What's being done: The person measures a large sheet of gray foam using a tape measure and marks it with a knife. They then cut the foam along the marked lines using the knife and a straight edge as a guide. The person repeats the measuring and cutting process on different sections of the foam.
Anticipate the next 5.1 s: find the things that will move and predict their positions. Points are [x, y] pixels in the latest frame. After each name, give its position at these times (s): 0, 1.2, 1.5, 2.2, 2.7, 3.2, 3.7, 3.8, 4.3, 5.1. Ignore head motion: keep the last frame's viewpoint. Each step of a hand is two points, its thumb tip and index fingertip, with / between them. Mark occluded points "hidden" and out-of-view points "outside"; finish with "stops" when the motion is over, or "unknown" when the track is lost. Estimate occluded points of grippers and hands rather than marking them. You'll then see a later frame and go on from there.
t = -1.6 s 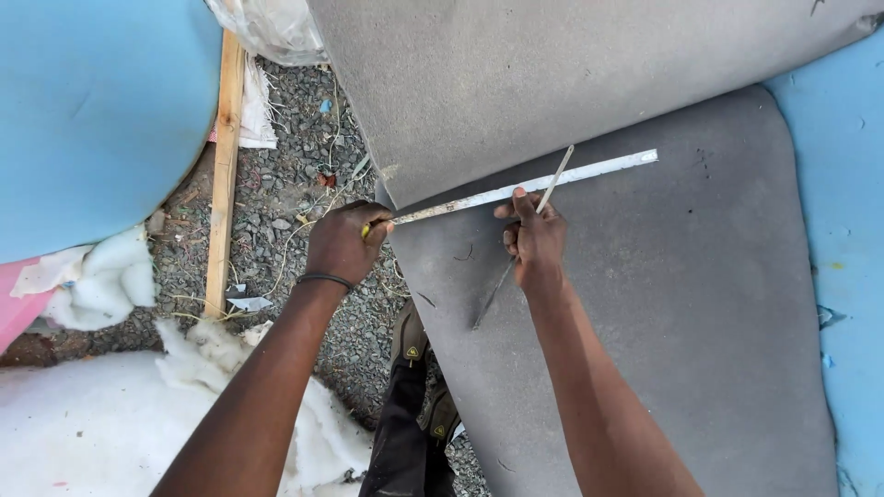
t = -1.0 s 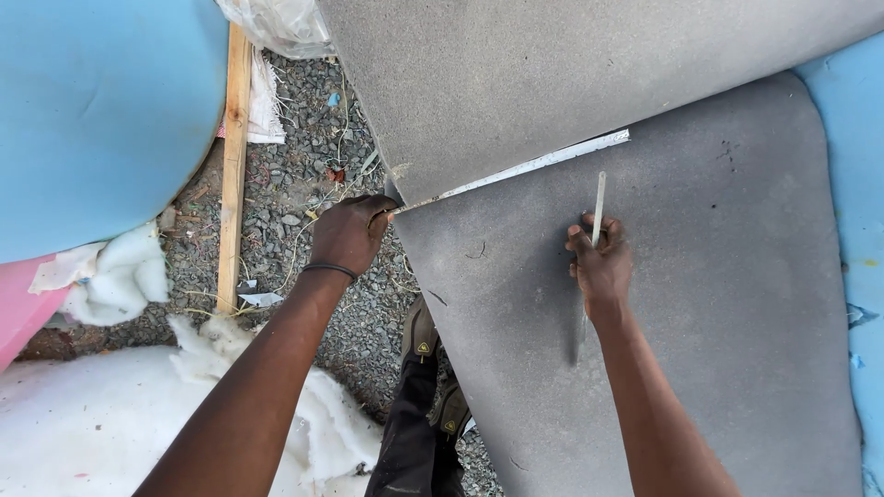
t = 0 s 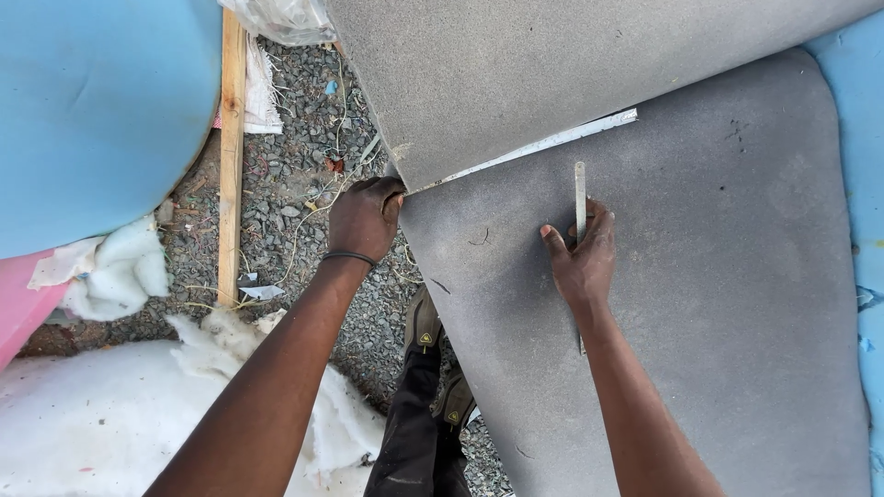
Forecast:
yellow tape measure: [398, 199] [391, 201] [393, 202] [394, 204] [396, 204] [399, 205] [389, 227] [386, 266] [546, 177] [557, 158]
hacksaw blade knife: [581, 246] [582, 242] [581, 244] [618, 213] [680, 209] [721, 213] [740, 249] [737, 286] [653, 297] [645, 292]
left hand: [401, 194]/[404, 192] [384, 210]/[406, 186] [383, 213]/[405, 192] [383, 215]/[407, 191] [380, 218]/[403, 200] [383, 219]/[405, 201] [388, 236]/[403, 224] [392, 254]/[406, 244] [547, 180]/[557, 170] [557, 158]/[566, 152]
right hand: [544, 226]/[584, 206] [546, 228]/[586, 203] [561, 221]/[588, 204] [611, 216]/[613, 189] [636, 171]/[614, 148] [661, 191]/[634, 170] [667, 211]/[643, 188] [691, 244]/[676, 222] [653, 276]/[646, 273] [643, 276]/[636, 271]

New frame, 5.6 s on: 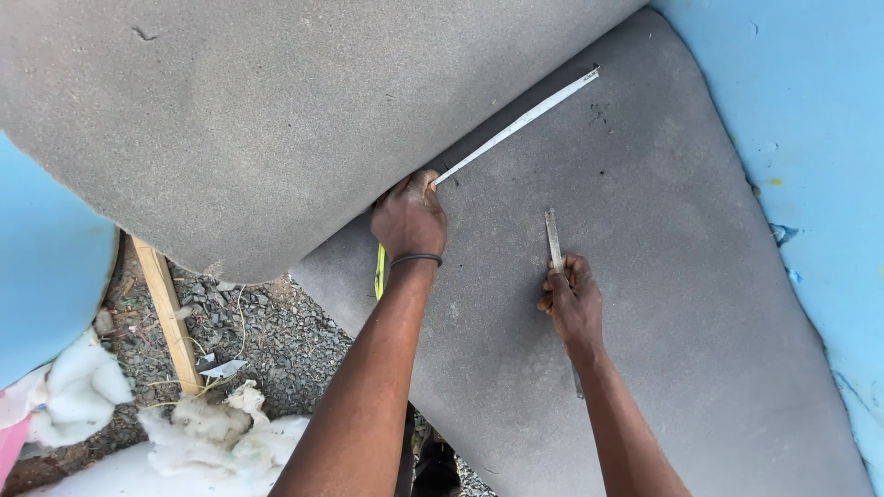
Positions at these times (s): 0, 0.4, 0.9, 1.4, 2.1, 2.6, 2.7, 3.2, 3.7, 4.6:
yellow tape measure: [427, 188] [428, 187] [429, 188] [433, 188] [436, 186] [426, 199] [399, 238] [279, 297] [284, 282] [293, 268]
hacksaw blade knife: [562, 287] [562, 287] [591, 257] [717, 132] [743, 140] [680, 229] [648, 285] [516, 247] [486, 203] [487, 199]
left hand: [429, 188]/[436, 184] [428, 187]/[437, 181] [429, 189]/[436, 181] [432, 191]/[443, 182] [434, 185]/[444, 180] [424, 194]/[438, 187] [407, 230]/[414, 224] [293, 287]/[301, 279] [291, 274]/[301, 266] [300, 255]/[303, 251]
right hand: [556, 272]/[552, 266] [557, 271]/[551, 265] [588, 246]/[582, 243] [673, 112]/[654, 90] [684, 118]/[667, 105] [671, 198]/[662, 197] [639, 252]/[633, 259] [484, 221]/[502, 225] [460, 163]/[464, 161] [459, 160]/[460, 160]

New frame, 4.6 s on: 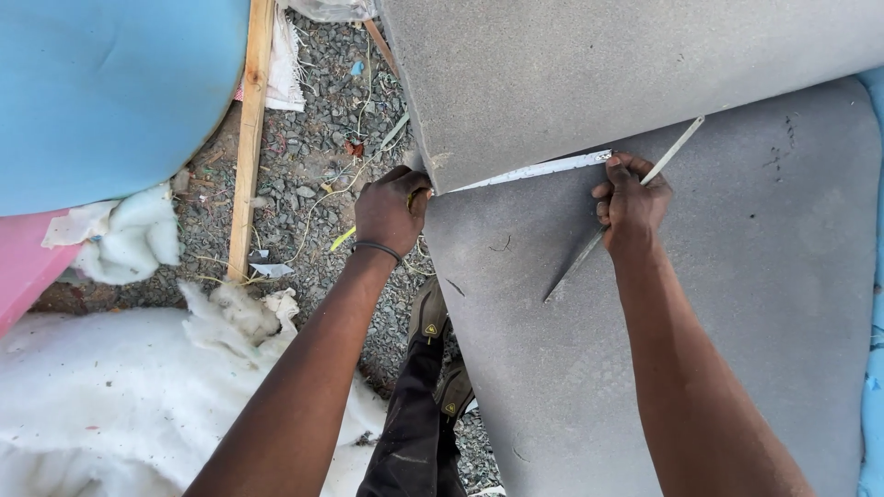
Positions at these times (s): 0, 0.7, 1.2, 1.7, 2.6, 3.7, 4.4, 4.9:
yellow tape measure: [416, 200] [434, 299] [538, 256] [542, 236] [535, 240] outside outside outside
hacksaw blade knife: [624, 206] [699, 341] [762, 309] [875, 224] [645, 421] outside outside outside
left hand: [428, 190]/[430, 187] [454, 288]/[453, 283] [544, 246]/[550, 239] [546, 236]/[546, 228] [536, 237]/[538, 231] [585, 482]/[578, 473] outside outside
right hand: [614, 158]/[613, 159] [693, 342]/[677, 354] [760, 310]/[754, 295] [841, 172]/[819, 165] [639, 384]/[639, 412] outside outside outside

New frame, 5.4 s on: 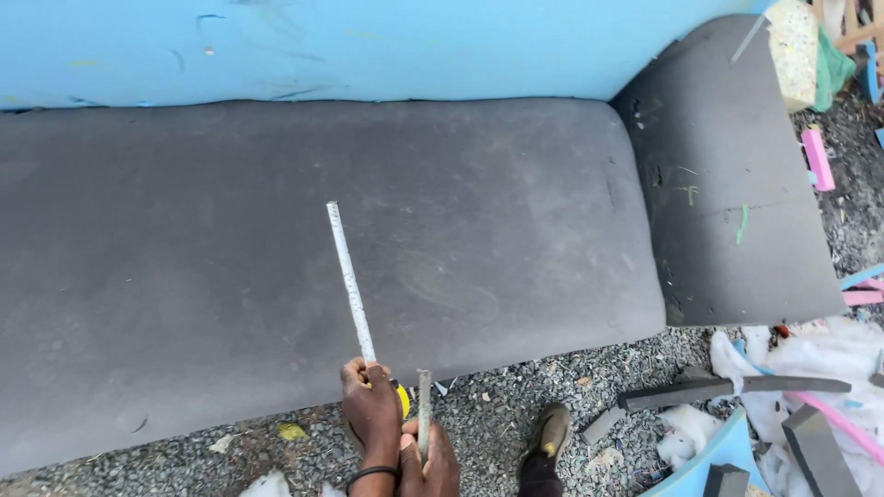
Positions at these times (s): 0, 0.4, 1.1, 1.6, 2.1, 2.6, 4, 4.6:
yellow tape measure: [391, 395] [572, 393] [640, 397] [658, 363] [741, 381] [735, 381] [688, 352] [684, 351]
hacksaw blade knife: [424, 425] [620, 415] [724, 405] [709, 352] [749, 368] [739, 370] [710, 321] [686, 324]
left hand: [370, 365]/[368, 364] [554, 365]/[553, 364] [638, 367]/[627, 362] [650, 328]/[652, 332] [736, 343]/[730, 346] [726, 354]/[723, 361] [694, 336]/[692, 336] [692, 335]/[686, 334]
right hand: [409, 437]/[405, 432] [605, 422]/[602, 419] [708, 404]/[707, 398] [708, 346]/[691, 343] [748, 370]/[733, 362] [784, 385]/[771, 382] [742, 325]/[741, 324] [725, 330]/[720, 325]

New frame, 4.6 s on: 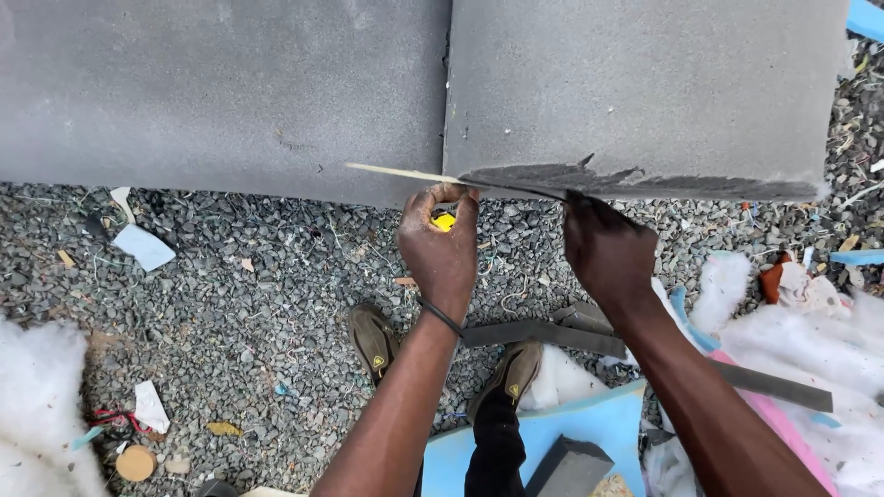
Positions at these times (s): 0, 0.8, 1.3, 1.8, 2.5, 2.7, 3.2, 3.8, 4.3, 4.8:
yellow tape measure: [443, 221] [448, 222] [466, 233] [471, 238] [471, 249] [472, 251] [473, 266] [465, 275] [463, 292] [493, 372]
hacksaw blade knife: [497, 185] [499, 186] [548, 193] [486, 186] [547, 196] [507, 191] [526, 197] [535, 200] [529, 201] [605, 334]
thin gray foam offcut strip: hidden hidden [474, 195] [477, 193] [477, 199] [478, 200] [476, 208] [470, 214] [470, 226] [560, 341]
left hand: [469, 194]/[461, 191] [478, 193]/[467, 194] [485, 192]/[475, 199] [480, 195]/[476, 198] [479, 210]/[476, 212] [479, 214]/[476, 216] [477, 225]/[476, 227] [469, 237]/[468, 238] [467, 257]/[467, 256] [511, 318]/[506, 321]
right hand: [564, 211]/[566, 202] [557, 207]/[565, 202] [600, 222]/[605, 219] [545, 204]/[557, 210] [607, 213]/[616, 218] [557, 212]/[570, 217] [586, 231]/[594, 230] [587, 231]/[597, 233] [582, 230]/[590, 231] [675, 407]/[653, 374]

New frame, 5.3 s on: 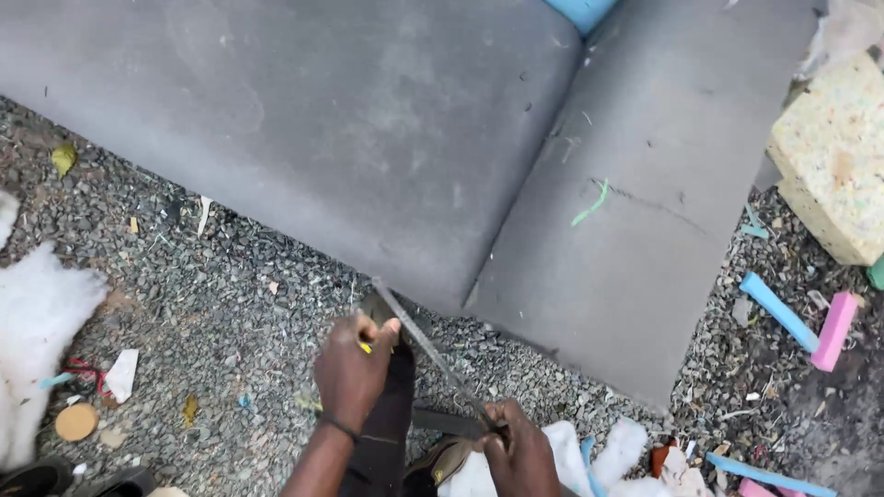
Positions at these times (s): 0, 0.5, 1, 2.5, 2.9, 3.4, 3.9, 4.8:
yellow tape measure: [365, 348] [402, 272] [432, 279] [461, 344] [465, 345] [463, 328] stops
hacksaw blade knife: [449, 373] [420, 248] [452, 226] [514, 179] [516, 175] [624, 163] [599, 159] [571, 124]
left hand: [396, 322]/[376, 343] [416, 216]/[440, 227] [449, 210]/[437, 217] [464, 315]/[470, 316] [468, 316]/[478, 323] [467, 319]/[479, 325] [467, 317]/[475, 320] [470, 315]/[471, 311]
right hand: [487, 432]/[489, 432] [422, 275]/[418, 257] [430, 251]/[430, 246] [515, 181]/[505, 183] [511, 184]/[503, 179] [599, 173]/[580, 175] [568, 171]/[562, 184] [551, 150]/[561, 154]

